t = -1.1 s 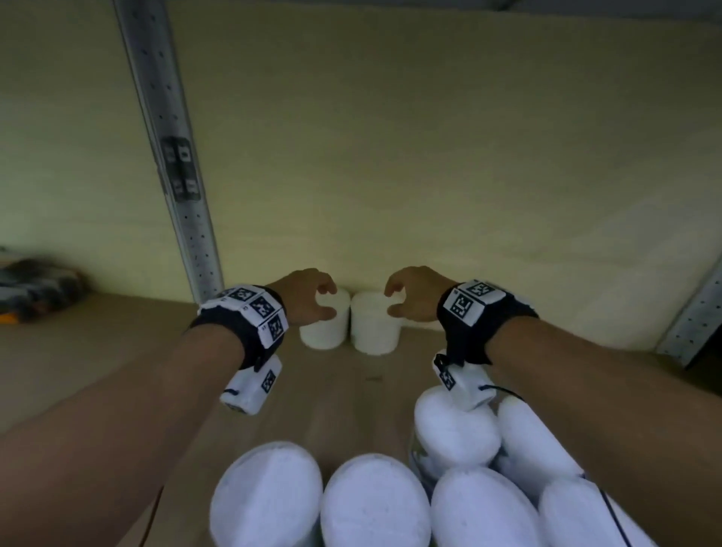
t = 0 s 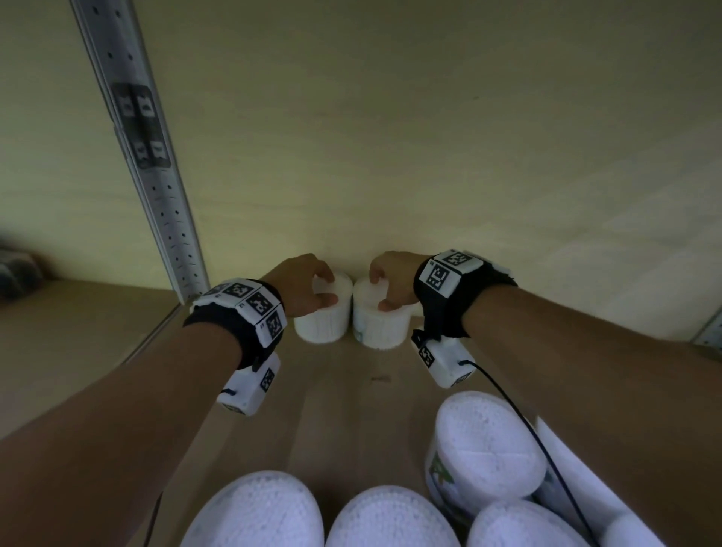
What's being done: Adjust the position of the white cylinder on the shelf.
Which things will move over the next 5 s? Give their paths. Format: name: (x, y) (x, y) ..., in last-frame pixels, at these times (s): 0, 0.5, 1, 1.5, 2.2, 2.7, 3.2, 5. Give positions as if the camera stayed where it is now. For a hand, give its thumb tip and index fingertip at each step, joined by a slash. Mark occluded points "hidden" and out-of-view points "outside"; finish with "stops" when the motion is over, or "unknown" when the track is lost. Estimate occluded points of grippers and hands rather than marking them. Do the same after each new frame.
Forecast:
left hand: (337, 295)/(331, 277) (336, 295)/(331, 278) (336, 295)/(331, 278) (335, 296)/(330, 278) (335, 295)/(332, 279) (336, 296)/(334, 278) (323, 300)/(338, 283) (343, 286)/(321, 273)
right hand: (379, 303)/(381, 277) (368, 293)/(387, 283) (375, 303)/(385, 278) (377, 287)/(385, 262) (387, 300)/(378, 271) (386, 302)/(375, 272) (385, 302)/(372, 274) (386, 296)/(378, 276)

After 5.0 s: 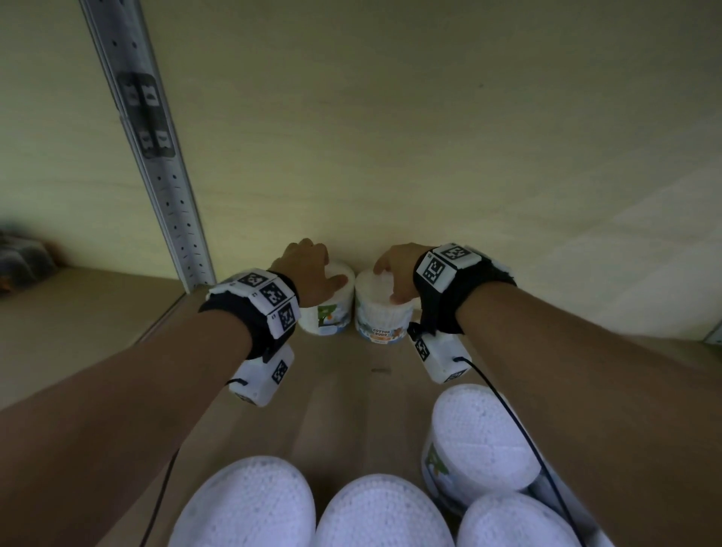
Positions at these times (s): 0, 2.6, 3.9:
white cylindrical cotton swab tub: (327, 302) (300, 389) (295, 474)
white cylindrical cotton swab tub: (382, 307) (377, 385) (387, 455)
left hand: (345, 277)/(324, 264) (300, 381)/(307, 347) (317, 420)/(318, 412)
right hand: (389, 288)/(381, 267) (387, 342)/(378, 322) (439, 442)/(449, 411)

